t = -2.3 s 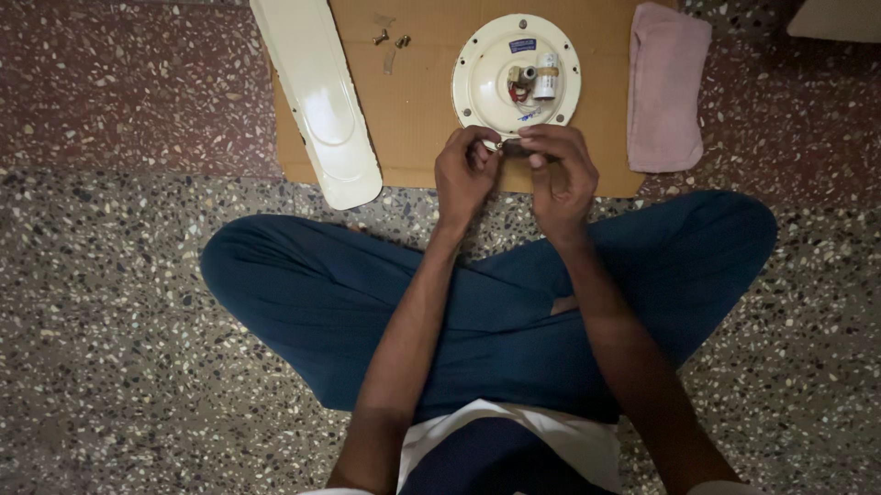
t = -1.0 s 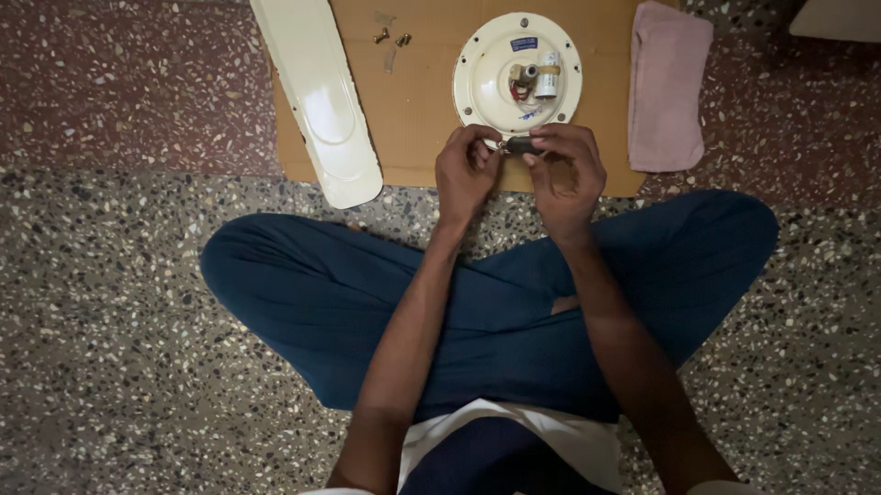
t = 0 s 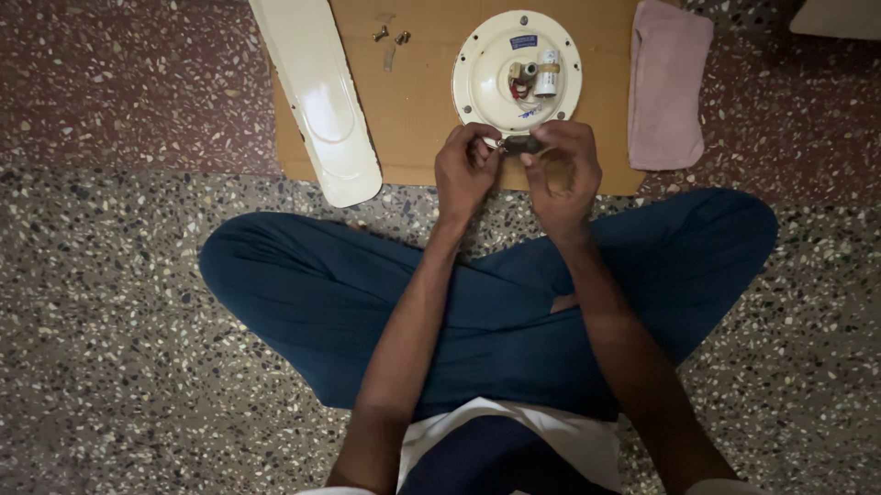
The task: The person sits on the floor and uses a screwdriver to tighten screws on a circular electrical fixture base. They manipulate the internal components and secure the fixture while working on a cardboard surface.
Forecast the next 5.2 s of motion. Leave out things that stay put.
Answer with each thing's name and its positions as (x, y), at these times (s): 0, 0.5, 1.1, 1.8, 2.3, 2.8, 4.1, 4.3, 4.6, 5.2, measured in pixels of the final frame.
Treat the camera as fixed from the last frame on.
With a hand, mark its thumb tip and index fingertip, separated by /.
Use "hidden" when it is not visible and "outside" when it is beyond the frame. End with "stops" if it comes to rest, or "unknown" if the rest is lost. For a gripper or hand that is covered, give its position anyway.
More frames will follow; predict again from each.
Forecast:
right hand: (526, 151)/(540, 134) (524, 154)/(536, 138) (533, 150)/(535, 140) (527, 153)/(538, 143) (521, 156)/(534, 148) (531, 151)/(535, 144) (518, 162)/(532, 155) stops

